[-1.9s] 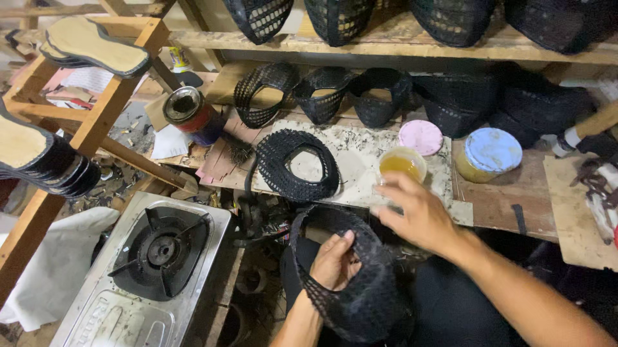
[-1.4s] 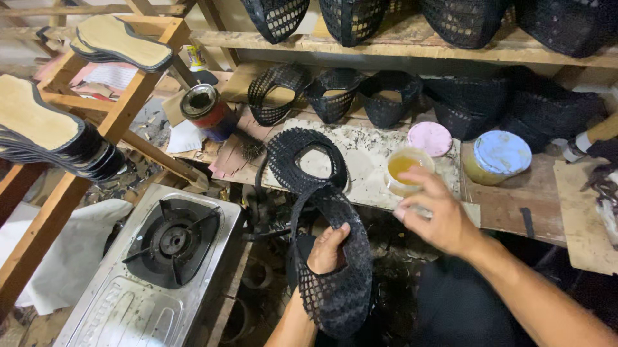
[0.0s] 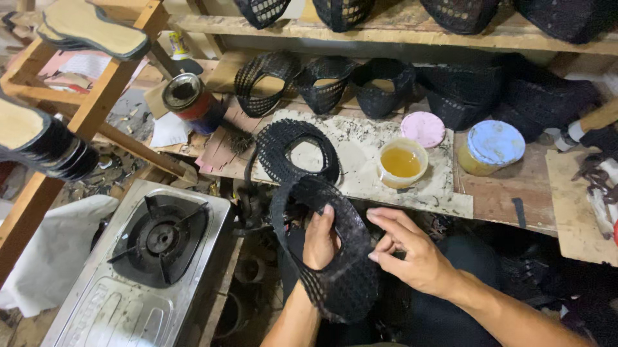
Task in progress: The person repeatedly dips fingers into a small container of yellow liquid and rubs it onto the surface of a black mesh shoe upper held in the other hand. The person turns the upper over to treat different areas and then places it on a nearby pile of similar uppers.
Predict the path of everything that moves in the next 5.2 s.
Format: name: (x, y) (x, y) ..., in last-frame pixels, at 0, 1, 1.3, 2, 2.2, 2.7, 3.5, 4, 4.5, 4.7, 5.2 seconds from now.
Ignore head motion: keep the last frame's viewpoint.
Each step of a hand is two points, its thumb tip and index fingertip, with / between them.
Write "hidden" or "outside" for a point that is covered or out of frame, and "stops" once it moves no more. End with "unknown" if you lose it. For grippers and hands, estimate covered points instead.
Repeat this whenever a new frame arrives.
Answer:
black mesh shoe upper: (330, 251) (336, 261) (327, 263) (330, 255) (333, 255) (321, 261) (324, 279) (319, 282) (314, 284) (318, 286) (313, 285)
left hand: (327, 208)/(340, 202) (356, 233)/(369, 240) (349, 235)/(361, 245) (339, 228)/(350, 231) (359, 237)/(351, 258) (342, 238)/(346, 251) (351, 254)/(351, 273) (354, 255)/(363, 243) (342, 253)/(350, 240) (349, 258)/(360, 248) (340, 251)/(352, 244)
right hand: (376, 258)/(369, 219) (389, 242)/(369, 223) (398, 250)/(376, 243) (388, 251)/(378, 213) (387, 215)/(379, 191) (399, 190)/(405, 188) (401, 250)/(380, 248) (383, 243)/(372, 221) (388, 237)/(376, 220) (395, 246)/(370, 229) (401, 195)/(399, 172)

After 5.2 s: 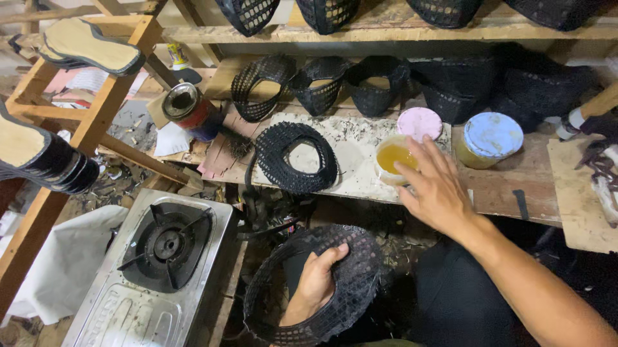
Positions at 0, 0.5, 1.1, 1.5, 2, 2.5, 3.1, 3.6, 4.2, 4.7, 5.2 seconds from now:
black mesh shoe upper: (317, 285) (320, 282) (317, 274) (312, 281) (313, 281) (313, 278) (311, 282) (314, 279) (322, 232) (396, 76) (379, 73)
left hand: (342, 250)/(354, 243) (341, 244)/(352, 235) (332, 243)/(338, 234) (333, 245)/(346, 237) (338, 243)/(354, 235) (333, 237)/(347, 229) (334, 244)/(349, 233) (331, 236)/(342, 230) (293, 207)/(275, 196) (329, 249)/(320, 229) (355, 256)/(353, 243)
right hand: (401, 192)/(398, 169) (392, 242)/(366, 225) (390, 188)/(392, 158) (399, 238)/(389, 221) (401, 251)/(379, 245) (397, 257)/(377, 250) (394, 244)/(374, 228) (395, 245)/(373, 226) (359, 281)/(389, 228) (397, 97)/(446, 52) (397, 210)/(411, 174)

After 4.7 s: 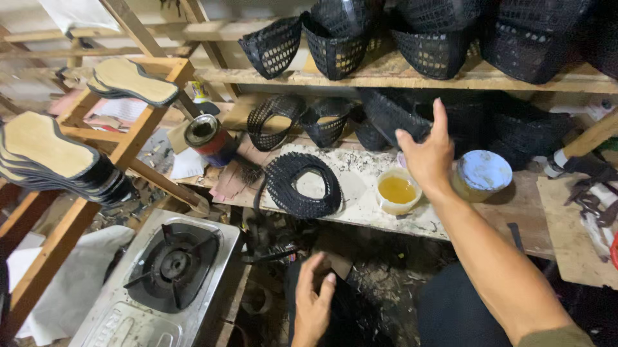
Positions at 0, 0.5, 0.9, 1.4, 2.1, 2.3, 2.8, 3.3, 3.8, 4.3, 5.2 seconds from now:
black mesh shoe upper: (396, 116) (380, 112) stops
black mesh shoe upper: (302, 184) (302, 184) (302, 184) (302, 184) (302, 184) (302, 184) (304, 185) (346, 255) (326, 293) (325, 294) (346, 283)
left hand: (331, 276)/(323, 255) (357, 284)/(354, 271) (410, 304)/(407, 292) (445, 309)/(442, 296) (345, 241)/(332, 210) (337, 219)/(321, 193) (336, 219)/(324, 197) (374, 290)/(371, 292) (332, 247)/(341, 248) (333, 266)/(334, 270) (360, 261)/(366, 248)
right hand: (397, 134)/(439, 97) (398, 238)/(411, 204) (405, 314)/(414, 281) (466, 319)/(474, 289) (390, 330)/(387, 301) (383, 318)/(380, 296) (380, 319)/(374, 300) (411, 292)/(411, 264) (386, 284)/(383, 249) (394, 212)/(404, 198) (407, 266)/(387, 255)

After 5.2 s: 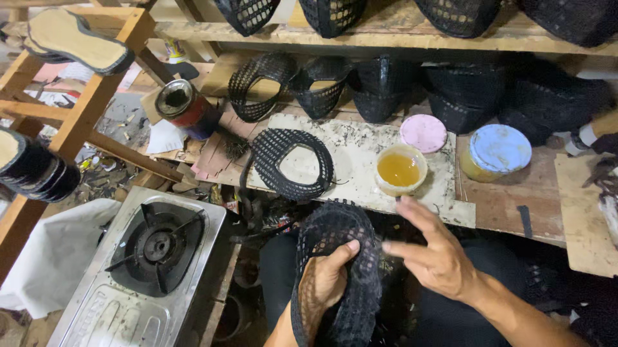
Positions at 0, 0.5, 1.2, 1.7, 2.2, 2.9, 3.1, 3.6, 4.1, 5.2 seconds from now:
black mesh shoe upper: (338, 270) (329, 270) (344, 273) (328, 270) (332, 269) (340, 265) (336, 266) (337, 262) (345, 264) (331, 258)
left hand: (354, 245)/(361, 230) (338, 237)/(346, 230) (357, 260)/(362, 243) (337, 236)/(349, 234) (348, 241)/(356, 234) (352, 239)/(363, 236) (346, 232)/(356, 230) (347, 238)/(339, 256) (363, 240)/(360, 258) (349, 238)/(341, 250)
right hand: (403, 251)/(383, 241) (408, 199)/(408, 181) (397, 248)/(375, 235) (392, 199)/(388, 177) (393, 249)/(385, 230) (397, 253)/(374, 244) (383, 265)/(372, 237) (393, 194)/(401, 174) (398, 257)/(380, 240) (386, 199)/(392, 171)

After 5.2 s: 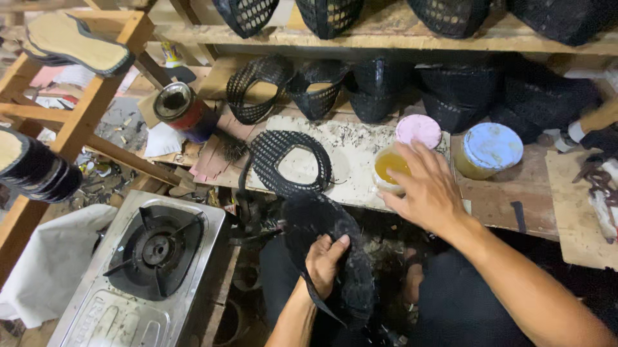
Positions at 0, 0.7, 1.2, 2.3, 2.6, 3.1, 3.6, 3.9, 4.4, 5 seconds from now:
black mesh shoe upper: (330, 258) (341, 255) (331, 245) (324, 239) (333, 241) (334, 240) (314, 280) (329, 274) (339, 270) (360, 271)
left hand: (348, 238)/(340, 250) (362, 241)/(370, 238) (351, 231)/(361, 224) (345, 238)/(354, 236) (361, 244)/(371, 243) (350, 231)/(357, 227) (348, 241)/(353, 238) (341, 242)/(346, 234) (351, 242)/(356, 226) (346, 239)/(356, 235)
right hand: (384, 197)/(389, 171) (393, 252)/(375, 235) (394, 257)/(378, 254) (391, 243)/(386, 229) (391, 254)/(370, 240) (394, 262)/(375, 259) (388, 219)/(387, 195) (393, 197)/(402, 189) (393, 257)/(369, 243) (395, 258)/(371, 253)

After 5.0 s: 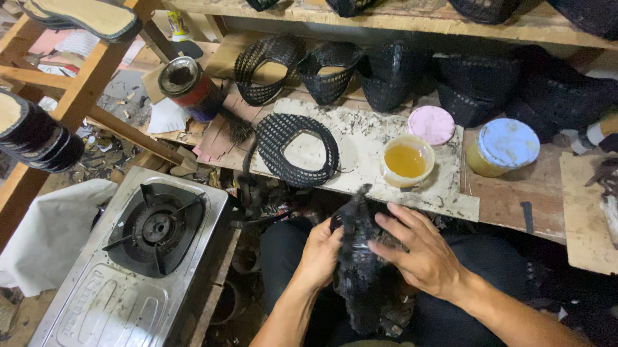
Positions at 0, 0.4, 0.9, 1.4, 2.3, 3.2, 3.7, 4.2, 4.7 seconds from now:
black mesh shoe upper: (359, 260) (343, 268) (344, 267) (357, 263) (349, 264) (342, 255) (350, 251) (347, 250) (347, 247)
left hand: (347, 228)/(358, 225) (333, 223)/(341, 217) (342, 219)/(349, 220) (355, 222)/(364, 219) (338, 201)/(347, 202) (349, 202)/(357, 199) (345, 201)/(357, 197) (343, 197)/(343, 187) (353, 209)/(363, 220)
right hand: (396, 250)/(373, 243) (394, 189)/(395, 166) (391, 234)/(383, 218) (393, 237)/(373, 228) (380, 203)/(379, 182) (392, 222)/(370, 202) (396, 227)/(374, 212) (394, 220)/(374, 213) (378, 220)/(374, 189)

